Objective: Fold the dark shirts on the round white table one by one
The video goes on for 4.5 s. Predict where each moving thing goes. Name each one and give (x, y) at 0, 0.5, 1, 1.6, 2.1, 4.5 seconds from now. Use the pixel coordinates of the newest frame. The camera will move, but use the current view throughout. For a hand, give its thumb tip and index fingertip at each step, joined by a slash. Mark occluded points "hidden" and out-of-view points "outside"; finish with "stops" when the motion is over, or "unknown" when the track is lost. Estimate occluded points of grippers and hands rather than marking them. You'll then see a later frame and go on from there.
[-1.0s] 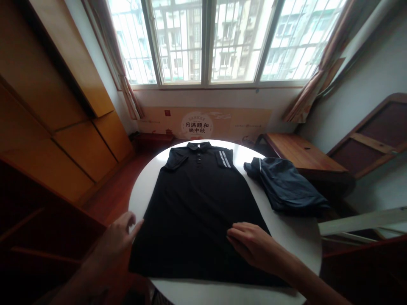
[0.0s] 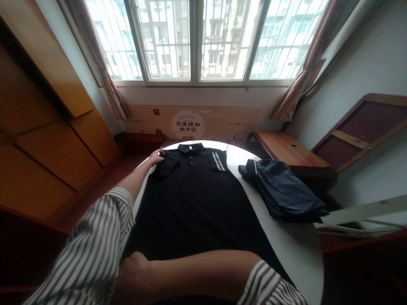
black polo shirt with white sleeve stripes: (196, 212) (210, 217) (224, 226) (227, 226) (229, 225) (214, 228)
left hand: (165, 160)/(164, 155) (175, 145)/(175, 143) unknown

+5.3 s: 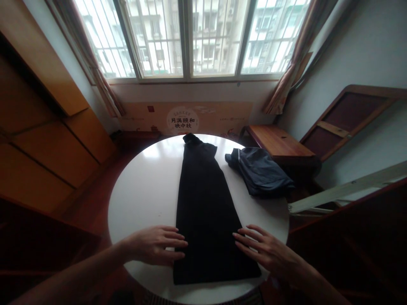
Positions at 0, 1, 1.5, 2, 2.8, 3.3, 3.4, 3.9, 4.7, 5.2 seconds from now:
black polo shirt with white sleeve stripes: (207, 212) (205, 168) (203, 170) (204, 169) (202, 178) (199, 196) stops
left hand: (173, 261)/(186, 263) (187, 144)/(188, 149) (193, 150)/(195, 147) (204, 154)/(204, 150) (176, 202)/(183, 202) (178, 180)/(180, 180) (179, 178)/(180, 178) (182, 176)/(186, 173) (177, 209)/(175, 200) (173, 199)/(174, 200)
right hand: (252, 248)/(234, 247) (216, 141)/(216, 141) (201, 151)/(203, 146) (197, 202)/(198, 183) (235, 205)/(225, 207) (225, 183)/(222, 180) (223, 179)/(219, 178) (212, 180)/(207, 177) (216, 205)/(220, 199) (217, 199)/(220, 197)

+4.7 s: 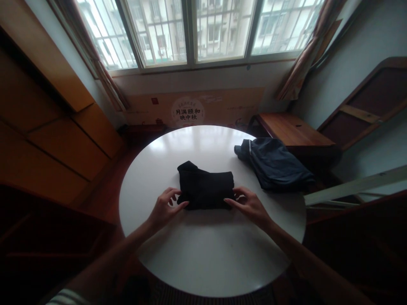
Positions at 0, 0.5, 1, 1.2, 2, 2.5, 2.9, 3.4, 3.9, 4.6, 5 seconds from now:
black polo shirt with white sleeve stripes: (205, 189) (205, 189) (206, 189) (206, 189) (195, 202) (201, 205) (198, 204) stops
left hand: (186, 203)/(183, 195) (181, 193)/(182, 194) (186, 197)/(188, 191) (194, 213)/(200, 199) (198, 163)/(199, 163) (181, 186)/(178, 188) (180, 186)/(180, 184) (203, 172)/(201, 173) (208, 174)/(202, 174) (205, 169)/(204, 170) (211, 170)/(209, 171)
right hand: (226, 199)/(230, 193) (228, 194)/(230, 192) (222, 193)/(228, 184) (209, 218)/(205, 190) (205, 190)/(201, 186) (209, 199)/(208, 178) (205, 231)/(196, 207) unknown

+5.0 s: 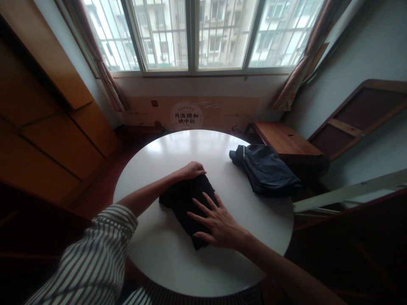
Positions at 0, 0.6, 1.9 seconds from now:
black polo shirt with white sleeve stripes: (191, 207) (196, 207) (272, 163)
left hand: (206, 173)/(204, 174) (203, 170)/(201, 172) (277, 164)/(272, 156)

